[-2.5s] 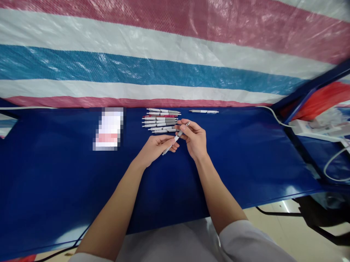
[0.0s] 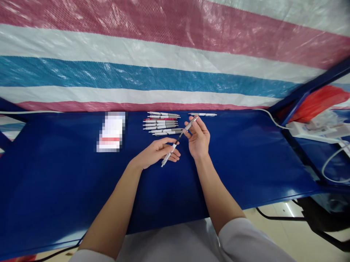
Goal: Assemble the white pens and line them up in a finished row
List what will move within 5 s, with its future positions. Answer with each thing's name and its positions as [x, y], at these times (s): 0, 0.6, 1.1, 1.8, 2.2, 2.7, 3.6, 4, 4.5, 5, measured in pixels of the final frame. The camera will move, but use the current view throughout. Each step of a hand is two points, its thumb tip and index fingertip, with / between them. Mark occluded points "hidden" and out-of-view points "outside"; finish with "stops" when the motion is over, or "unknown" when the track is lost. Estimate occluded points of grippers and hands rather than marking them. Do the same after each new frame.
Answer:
white pen barrel: [168, 156] [164, 148] [163, 149] [163, 147] [160, 145] [163, 142] [170, 143] [167, 143] [160, 142] [158, 140]
grey pen grip section: [190, 124] [191, 128] hidden hidden [183, 135] [179, 142] stops
thin black ink refill: [179, 137] [166, 131] [166, 132] [166, 132] [162, 127] [171, 133] [176, 137] [181, 133] [181, 140] [180, 141]
left hand: [177, 147]/[179, 144] [167, 140]/[168, 135] [167, 141]/[169, 135] [166, 140]/[168, 134] [164, 137]/[164, 130] [169, 141]/[168, 134] [173, 144]/[173, 140] [172, 144]/[173, 141] [163, 139]/[161, 133] [158, 136]/[156, 131]
right hand: [193, 122]/[194, 117] [189, 128]/[188, 122] [180, 139]/[176, 139] [179, 137]/[174, 137] [175, 136]/[173, 130] [180, 130]/[178, 127] [176, 135]/[176, 129] [191, 127]/[190, 120] [186, 128]/[183, 123] [182, 131]/[180, 127]

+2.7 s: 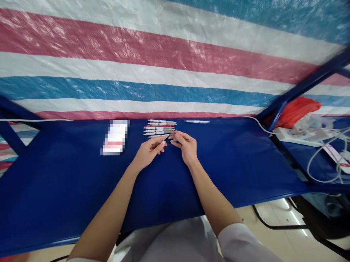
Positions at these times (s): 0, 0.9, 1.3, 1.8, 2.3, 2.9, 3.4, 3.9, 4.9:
thin black ink refill: [168, 136] [173, 140] [177, 136] [177, 143] [177, 144] [178, 143] [178, 142] [176, 144] [176, 145]
left hand: [167, 143]/[166, 138] [171, 146]/[171, 143] [169, 146]/[170, 144] [161, 141]/[160, 137] [157, 139]/[156, 135] [160, 139]/[159, 135] [162, 140]/[161, 135] [166, 145]/[166, 142] [162, 139]/[160, 135]
right hand: [176, 134]/[175, 132] [172, 138]/[173, 133] [185, 131]/[185, 125] [181, 132]/[179, 128] stops

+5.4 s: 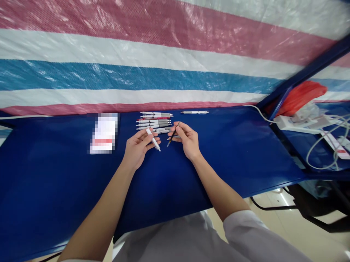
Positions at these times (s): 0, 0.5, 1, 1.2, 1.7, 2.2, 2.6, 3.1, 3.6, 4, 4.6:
thin black ink refill: [172, 136] [172, 138] [171, 140] [171, 138] [173, 139] [172, 139] [174, 135] [170, 132] [166, 133] [162, 135] [162, 135]
left hand: [155, 135]/[154, 130] [154, 136]/[152, 130] [156, 136]/[153, 130] [155, 136]/[153, 130] [151, 134]/[151, 128] [157, 138]/[155, 130] [160, 143]/[162, 139] [161, 144]/[163, 139] [163, 144]/[164, 139] [162, 143]/[163, 135] [160, 143]/[161, 135]
right hand: [177, 128]/[173, 124] [175, 135]/[170, 131] [172, 137]/[168, 134] [174, 132]/[172, 127] [177, 127]/[176, 123] [176, 128]/[175, 124] [180, 125]/[179, 121] [176, 123]/[176, 119] [170, 129]/[170, 127] [164, 133]/[164, 130] [162, 135]/[166, 133]

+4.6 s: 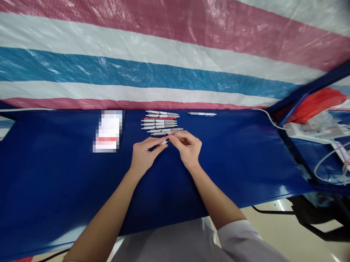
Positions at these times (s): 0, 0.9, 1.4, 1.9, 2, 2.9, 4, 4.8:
white pen barrel: [164, 143] [158, 141] [159, 141] [161, 137] [160, 135] [160, 154] stops
grey pen grip section: hidden [175, 141] [173, 138] [185, 125] [185, 122] [187, 125] [177, 133] [172, 137]
thin black ink refill: [169, 138] [166, 134] [167, 135] [170, 131] [169, 129] [173, 139] [170, 141] hidden
left hand: [166, 145]/[167, 137] [161, 143]/[163, 136] [162, 142]/[164, 136] [165, 140]/[166, 133] [165, 139]/[165, 132] [167, 149]/[171, 149] [168, 149]/[171, 148] [168, 148]/[171, 146]
right hand: [170, 138]/[173, 136] [178, 143]/[173, 140] [177, 140]/[168, 139] [180, 125]/[178, 118] [181, 124]/[181, 117] [191, 120]/[193, 117] [179, 127]/[181, 122] [174, 132]/[178, 129]

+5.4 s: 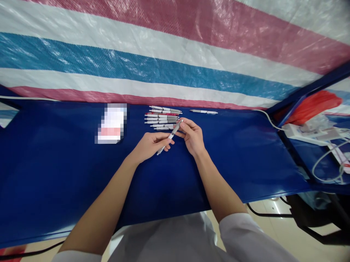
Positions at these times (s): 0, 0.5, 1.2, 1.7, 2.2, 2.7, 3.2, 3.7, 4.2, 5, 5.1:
white pen barrel: [165, 145] [168, 149] [170, 140] [169, 148] [171, 140] [169, 149] [170, 146] [172, 140] [170, 149] stops
grey pen grip section: [177, 127] [180, 132] [179, 129] [181, 132] [181, 130] [182, 132] [183, 132] [181, 129] [183, 133] stops
left hand: [172, 140]/[174, 141] [176, 144]/[177, 147] [174, 140]/[175, 145] [176, 144]/[177, 148] [175, 140]/[176, 143] [177, 143]/[179, 148] [178, 142]/[178, 147] [176, 139]/[178, 143] [178, 143]/[180, 149] [177, 141]/[179, 147] [178, 143]/[180, 149]
right hand: [180, 124]/[180, 120] [181, 126]/[185, 128] [181, 124]/[183, 123] [183, 126]/[182, 125] [183, 124]/[184, 123] [185, 126]/[185, 124] [186, 126]/[187, 126] [186, 123]/[186, 122] [186, 127]/[185, 127] stops

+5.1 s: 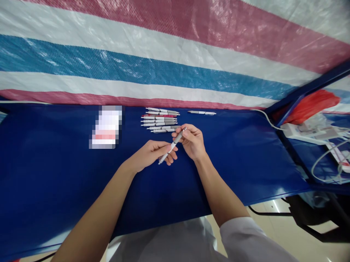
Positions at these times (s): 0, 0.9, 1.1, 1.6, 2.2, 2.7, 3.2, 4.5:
white pen barrel: [167, 154] [166, 151] [168, 155] [170, 142] [166, 150] [171, 143] [167, 151] [170, 137]
left hand: [175, 147]/[177, 153] [174, 145]/[175, 149] [176, 149]/[177, 155] [174, 144]/[175, 145] [174, 145]/[175, 149] [174, 143]/[175, 148] [174, 145]/[176, 152] [170, 139]/[173, 137]

